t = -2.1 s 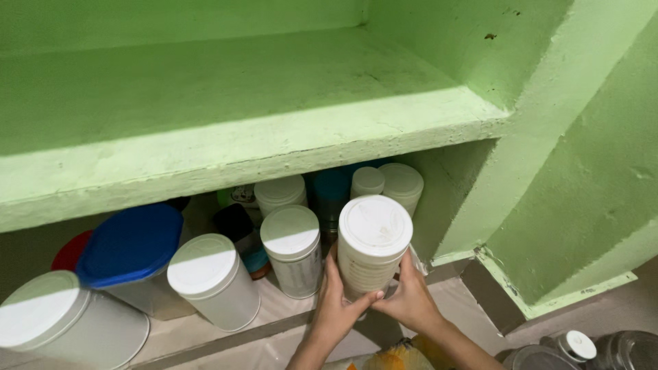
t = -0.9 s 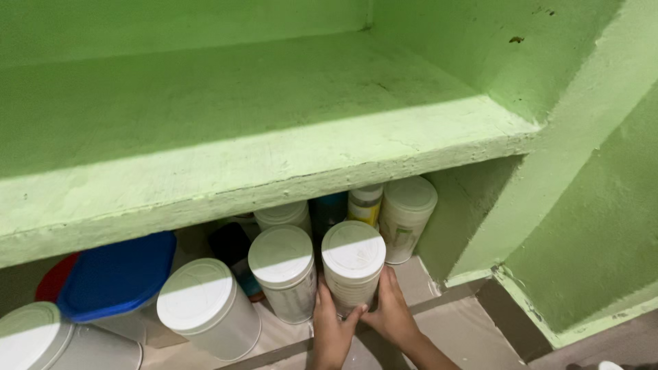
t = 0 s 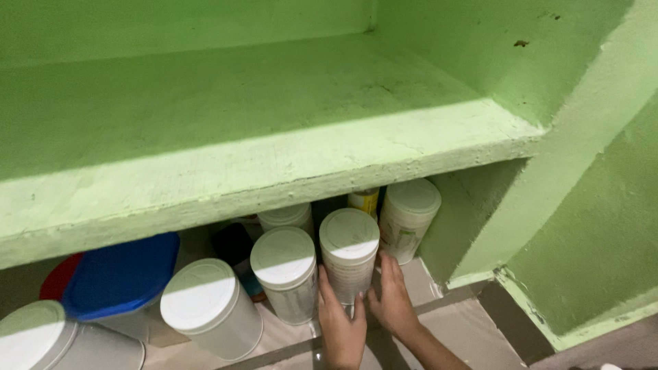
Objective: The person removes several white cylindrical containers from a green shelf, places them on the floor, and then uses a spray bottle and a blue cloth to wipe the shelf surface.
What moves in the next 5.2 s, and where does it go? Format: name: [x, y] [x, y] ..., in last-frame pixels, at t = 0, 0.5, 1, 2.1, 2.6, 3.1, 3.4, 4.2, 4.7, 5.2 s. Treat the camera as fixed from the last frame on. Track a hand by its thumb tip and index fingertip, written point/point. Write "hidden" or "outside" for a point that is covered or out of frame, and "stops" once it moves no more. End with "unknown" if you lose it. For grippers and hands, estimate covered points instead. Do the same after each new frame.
left hand: [357, 294]/[321, 267] [340, 270]/[307, 240] [283, 264]/[260, 236] outside unknown
right hand: [371, 290]/[383, 250] [382, 230]/[381, 216] [364, 227]/[359, 211] [145, 98]/[153, 72] outside outside unknown

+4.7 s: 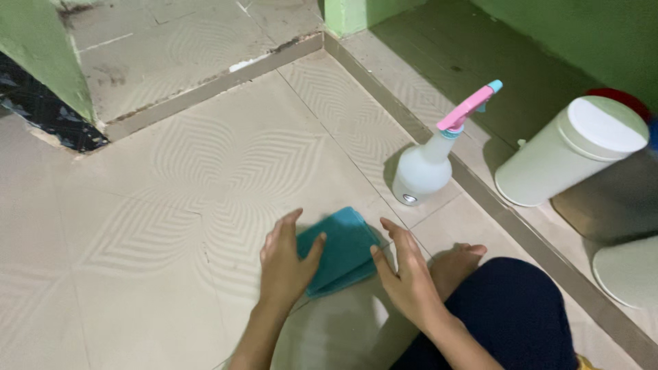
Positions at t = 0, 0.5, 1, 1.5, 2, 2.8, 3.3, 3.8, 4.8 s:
teal blue cloth: [339, 250] [333, 254] [335, 272] [329, 272] [333, 274] [356, 250] [341, 241] [329, 234] [400, 209]
spray bottle with pink nozzle: [430, 162] [430, 162] [430, 162] [430, 162] [430, 162] [430, 162] [430, 162] [409, 163] [416, 159]
left hand: [322, 237]/[298, 210] [323, 269]/[292, 236] [321, 292]/[280, 255] [317, 295]/[272, 262] [313, 286]/[307, 272] [317, 228]/[283, 202] [473, 171]/[441, 101] [466, 155]/[458, 110] [452, 139]/[454, 124]
right hand: [374, 251]/[383, 220] [359, 256]/[375, 227] [362, 272]/[380, 248] [357, 267]/[381, 248] [360, 267]/[372, 250] [362, 250]/[371, 241] [381, 244]/[381, 227] [411, 234]/[415, 221] [471, 163]/[484, 160]

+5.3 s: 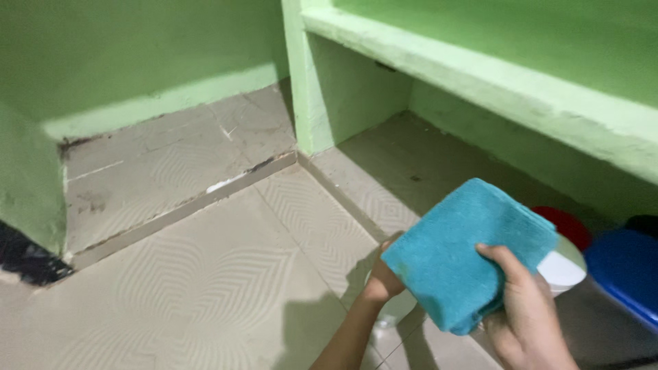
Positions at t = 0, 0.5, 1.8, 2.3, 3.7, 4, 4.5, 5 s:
teal blue cloth: [468, 254] [499, 223] outside hidden hidden hidden hidden hidden
spray bottle with pink nozzle: [394, 304] [396, 297] outside hidden hidden hidden hidden hidden
left hand: [429, 259]/[425, 238] [414, 259]/[411, 252] outside unknown
right hand: [485, 250]/[499, 251] [532, 211]/[517, 204] unknown

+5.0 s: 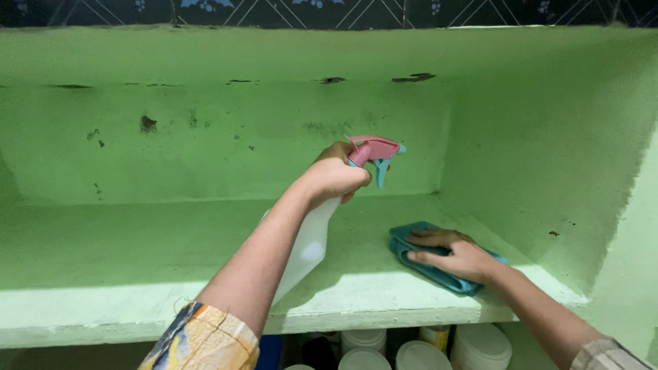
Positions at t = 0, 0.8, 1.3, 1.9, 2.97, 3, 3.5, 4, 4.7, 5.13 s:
teal blue cloth: [442, 257] [487, 249] [489, 252] [491, 251] [488, 247] [488, 247] [490, 251] [484, 252] [446, 253] [425, 255]
spray bottle with pink nozzle: [311, 238] [302, 237] [306, 236] [280, 236] [268, 237] [267, 237] [266, 239] [277, 237] [286, 237] [290, 239]
left hand: [362, 179]/[362, 165] [364, 181]/[365, 164] [379, 182]/[376, 162] [359, 210]/[360, 182] [352, 217]/[351, 196] [351, 217]/[351, 195] [353, 221]/[353, 199] [353, 188]/[352, 164] [364, 191]/[359, 168] [366, 192]/[364, 169]
right hand: [414, 259]/[409, 242] [448, 245]/[461, 226] [450, 249]/[461, 227] [454, 247]/[465, 229] [450, 243]/[463, 226] [450, 243]/[462, 226] [452, 245]/[464, 228] [459, 238]/[470, 231] [420, 251]/[423, 228] [397, 258]/[399, 233]

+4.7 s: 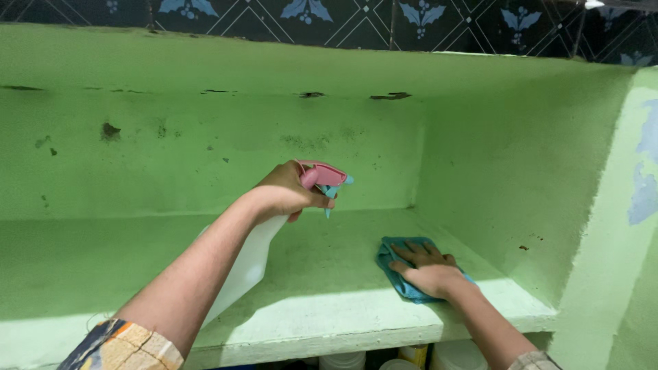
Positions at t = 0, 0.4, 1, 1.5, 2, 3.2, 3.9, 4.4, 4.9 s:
teal blue cloth: [417, 269] [396, 272] [366, 279] [391, 278] [461, 277] [361, 284] [372, 270] [440, 254] [442, 251]
spray bottle with pink nozzle: [249, 257] [252, 260] [248, 258] [232, 258] [226, 258] [219, 258] [217, 263] [226, 252] [235, 254]
left hand: [333, 208]/[329, 183] [334, 210]/[333, 184] [336, 216]/[335, 193] [327, 222]/[326, 199] [323, 226]/[324, 204] [318, 219]/[316, 199] [319, 223]/[320, 206] [322, 222]/[328, 213] [324, 226]/[320, 213]
right hand: [391, 268]/[396, 243] [368, 276]/[371, 249] [339, 289]/[341, 256] [370, 285]/[368, 256] [440, 280]/[442, 251] [333, 290]/[335, 259] [345, 272]/[351, 246] [418, 252]/[426, 235] [421, 245]/[429, 231]

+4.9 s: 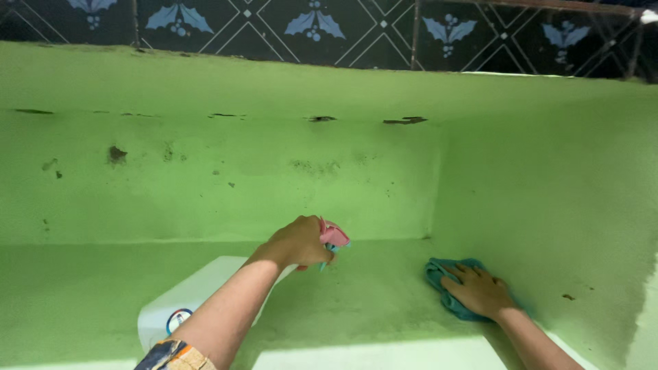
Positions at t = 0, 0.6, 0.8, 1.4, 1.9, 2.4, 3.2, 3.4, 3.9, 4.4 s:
teal blue cloth: [466, 289] [387, 272] [365, 275] [338, 277] [380, 264] [433, 257] [436, 260] [411, 256] [349, 265] [347, 254]
spray bottle with pink nozzle: [222, 293] [230, 284] [229, 284] [218, 284] [244, 270] [261, 254] [263, 270] [264, 267] [262, 266] [252, 260]
left hand: [329, 260]/[325, 244] [321, 237]/[317, 224] [324, 233]/[323, 218] [320, 242]/[318, 228] [328, 226]/[321, 214] [349, 230]/[342, 213] [356, 244]/[348, 229] [357, 240]/[349, 226] [352, 238]/[345, 225] [341, 224]/[331, 208]
right hand: [442, 281]/[450, 263] [362, 269]/[366, 252] [340, 275]/[343, 255] [316, 279]/[319, 256] [364, 264]/[368, 246] [416, 254]/[425, 240] [416, 254]/[423, 242] [393, 253]/[399, 241] [328, 260]/[328, 246] [331, 257]/[336, 239]

